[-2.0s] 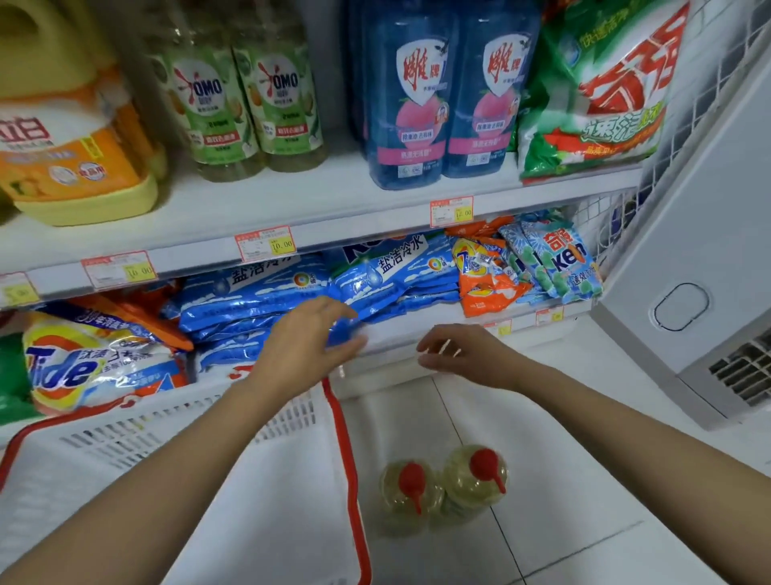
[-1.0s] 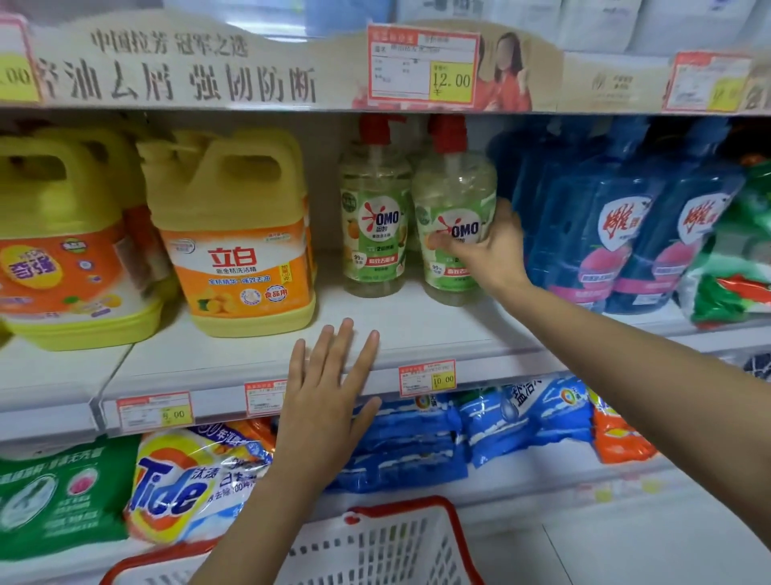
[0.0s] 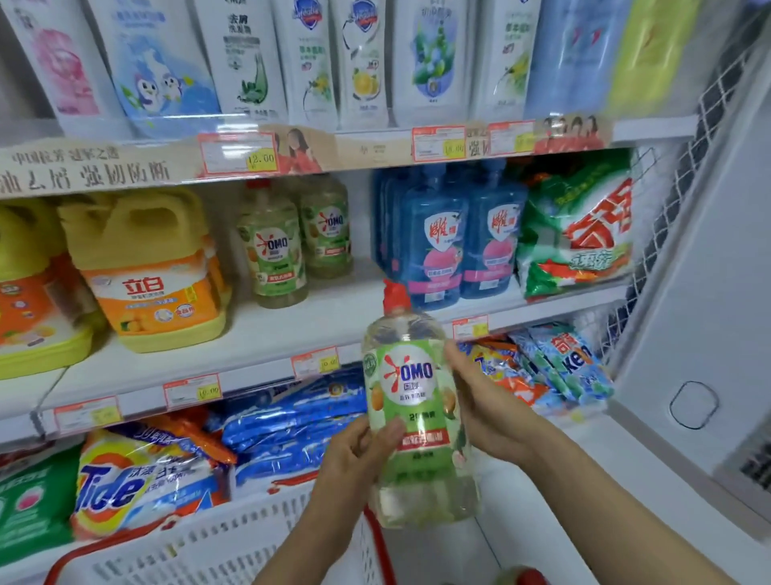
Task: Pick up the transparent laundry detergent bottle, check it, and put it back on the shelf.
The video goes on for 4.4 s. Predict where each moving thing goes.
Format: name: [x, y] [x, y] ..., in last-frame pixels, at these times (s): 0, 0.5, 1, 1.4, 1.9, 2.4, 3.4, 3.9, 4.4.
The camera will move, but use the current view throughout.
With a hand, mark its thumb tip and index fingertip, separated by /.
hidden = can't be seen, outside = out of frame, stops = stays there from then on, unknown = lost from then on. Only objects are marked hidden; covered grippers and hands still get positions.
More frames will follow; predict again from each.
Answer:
clear OMO bottle with red pump: [413, 416] [467, 415] [462, 424] [457, 420] [451, 427] [478, 449] [487, 549] stops
left hand: [416, 420]/[410, 418] [496, 456]/[452, 408] [458, 451]/[460, 448] [481, 472]/[445, 419] [460, 483]/[421, 421] [476, 523]/[444, 449] outside [352, 417]/[347, 390] [272, 379]/[265, 336]
right hand: [438, 345]/[403, 361] [471, 356]/[474, 365] [454, 387]/[481, 368] [440, 395]/[468, 367] [517, 308]/[468, 324] [513, 373]/[515, 393] [479, 529]/[484, 526] [404, 406]/[398, 391] [263, 261]/[293, 248]

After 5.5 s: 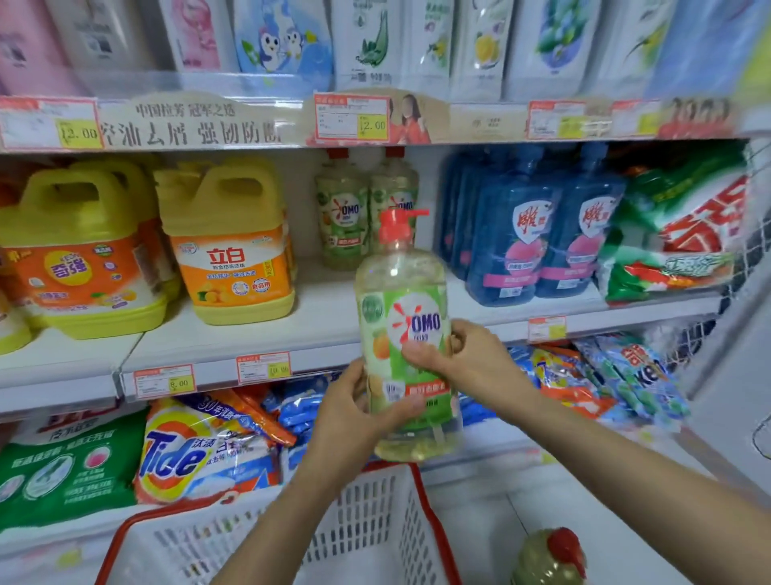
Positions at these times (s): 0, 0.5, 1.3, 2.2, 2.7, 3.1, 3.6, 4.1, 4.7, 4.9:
clear OMO bottle with red pump: [407, 350] [513, 404] [547, 420] [515, 432] [510, 484] [514, 473] [478, 572] [468, 581] [477, 565] [477, 565]
left hand: [424, 405]/[402, 367] [544, 448]/[489, 389] [608, 475]/[521, 408] [544, 441]/[494, 389] [532, 514]/[489, 439] [528, 518]/[492, 443] outside/[437, 529] outside/[405, 523] [360, 356]/[351, 316] [349, 352]/[343, 314]
right hand: [399, 342]/[416, 343] [520, 360]/[509, 351] [554, 378]/[551, 368] [526, 420]/[512, 373] [525, 417]/[519, 408] [515, 425]/[517, 422] [469, 550]/[473, 531] [470, 564]/[467, 540] [420, 330]/[420, 324] [393, 252]/[403, 235]

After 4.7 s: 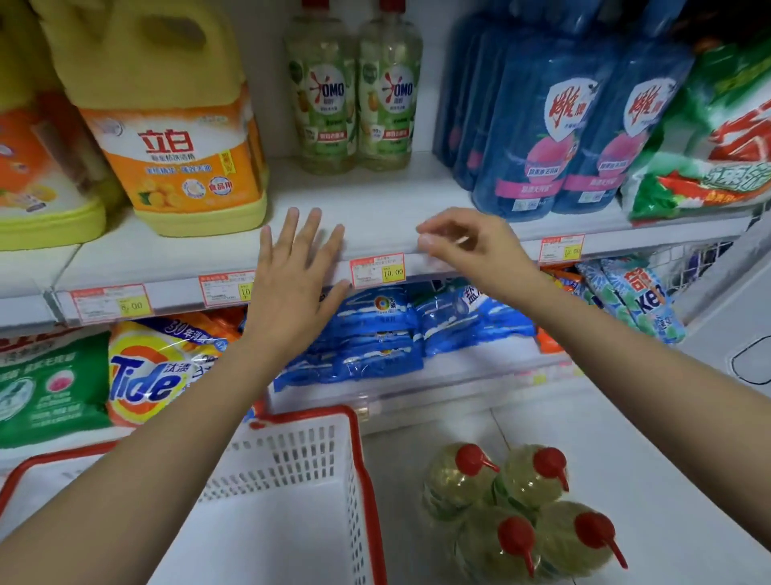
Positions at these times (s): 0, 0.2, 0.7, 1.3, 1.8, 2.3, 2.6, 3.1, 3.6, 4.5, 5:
clear OMO bottle with red pump: [389, 90] [389, 90] [390, 90] [398, 128] [441, 254] [546, 323] [528, 347] [556, 347] [496, 300] [413, 104] [418, 99]
left hand: [347, 274]/[334, 228] [334, 270]/[325, 225] [337, 267]/[330, 225] [335, 260]/[325, 214] [467, 306]/[418, 283] [604, 440]/[537, 355] [524, 371]/[537, 366] [600, 443]/[527, 355] [531, 371]/[455, 326] [348, 264]/[337, 235] [308, 252]/[292, 232]
right hand: [419, 244]/[419, 238] [387, 145]/[401, 124] [367, 112]/[405, 121] [381, 133]/[403, 161] [456, 242]/[431, 279] [529, 282]/[522, 274] [574, 287]/[553, 285] [532, 317]/[543, 287] [514, 287]/[510, 243] [378, 117]/[437, 72] [324, 127]/[378, 80]

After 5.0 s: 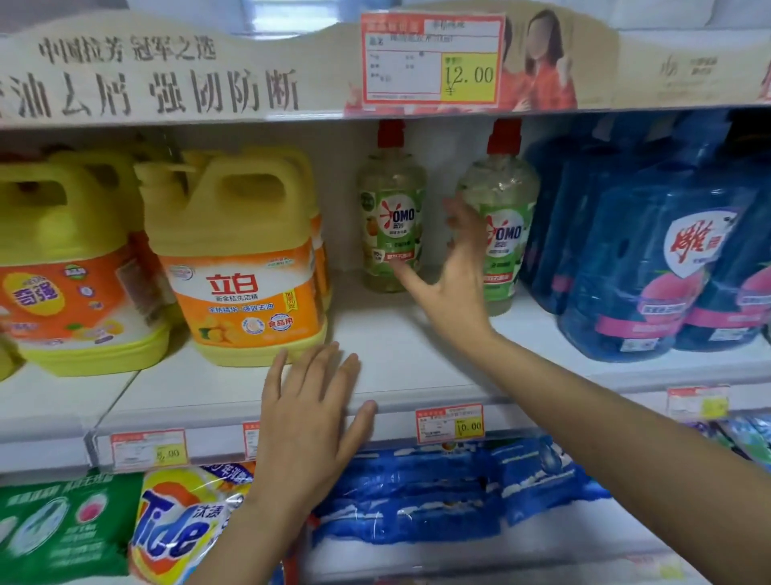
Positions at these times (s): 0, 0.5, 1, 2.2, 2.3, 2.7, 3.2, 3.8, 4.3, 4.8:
clear OMO bottle with red pump: [499, 223] [499, 223] [499, 223] [499, 223] [499, 223] [499, 223] [499, 223] [495, 234] [481, 231] [467, 219]
clear OMO bottle with red pump: [392, 217] [386, 222] [410, 281] outside outside outside outside [410, 272] [400, 236] [398, 222]
left hand: [366, 399]/[350, 368] [365, 403]/[352, 359] [361, 407]/[346, 346] outside outside outside outside [448, 304]/[396, 282] [423, 280]/[390, 251] [422, 275]/[383, 248]
right hand: [393, 260]/[452, 212] [348, 241]/[407, 231] [384, 267]/[412, 279] outside/[637, 557] outside/[643, 547] outside/[611, 554] outside/[581, 516] [491, 269]/[513, 250] [455, 277]/[513, 235] [447, 269]/[497, 221]

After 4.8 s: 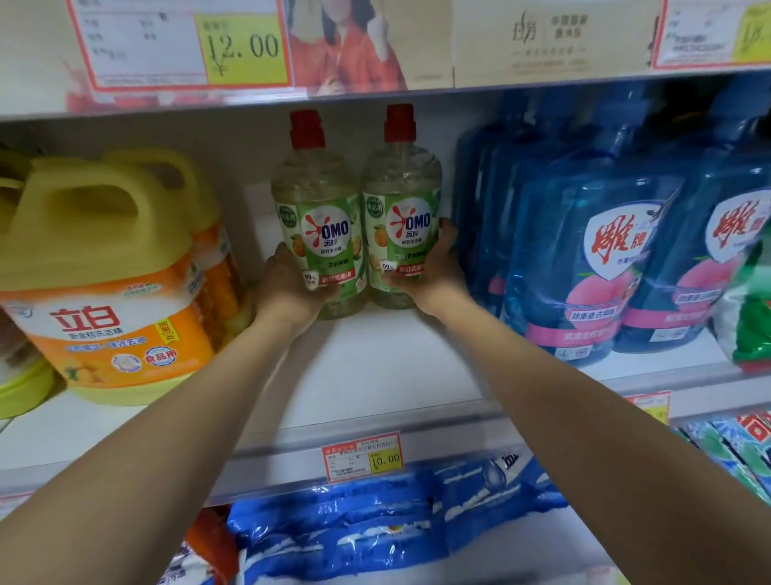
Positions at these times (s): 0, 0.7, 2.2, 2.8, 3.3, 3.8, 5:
clear OMO bottle with red pump: outside outside [279, 351] [319, 253] [319, 238] stops
left hand: [349, 283]/[308, 254] outside [231, 468]/[195, 344] [303, 312]/[267, 242] [296, 344]/[287, 298] outside outside
right hand: [381, 274]/[434, 219] outside [324, 424]/[345, 285] [291, 314]/[345, 259] [323, 315]/[365, 258] outside outside/[624, 545]

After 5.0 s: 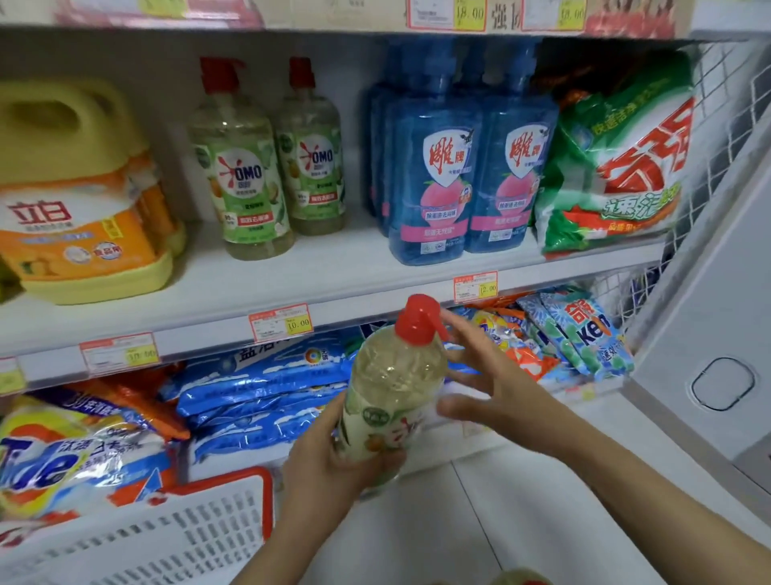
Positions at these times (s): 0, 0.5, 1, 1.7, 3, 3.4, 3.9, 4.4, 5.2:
clear OMO bottle with red pump: [388, 398] [347, 204] [325, 174] [315, 167] stops
clear OMO bottle with red pump: hidden hidden hidden hidden [394, 527] [200, 278] [197, 205] [234, 185] [255, 214]
clear OMO bottle with red pump: [520, 578] [520, 578] [520, 578] [520, 578] [520, 578] hidden hidden hidden outside
left hand: [406, 464]/[372, 397] [322, 268]/[277, 204] [267, 222]/[214, 168] [323, 432]/[342, 406] outside/[376, 479] [233, 351]/[203, 301] [207, 231]/[182, 209] [228, 193]/[206, 173] outside/[497, 553]
right hand: [419, 412]/[424, 316] [309, 259]/[390, 158] [296, 171]/[359, 114] [346, 355]/[346, 319] [370, 447]/[373, 435] [264, 364]/[265, 247] [244, 252]/[245, 167] [238, 244]/[278, 203] outside/[525, 574]

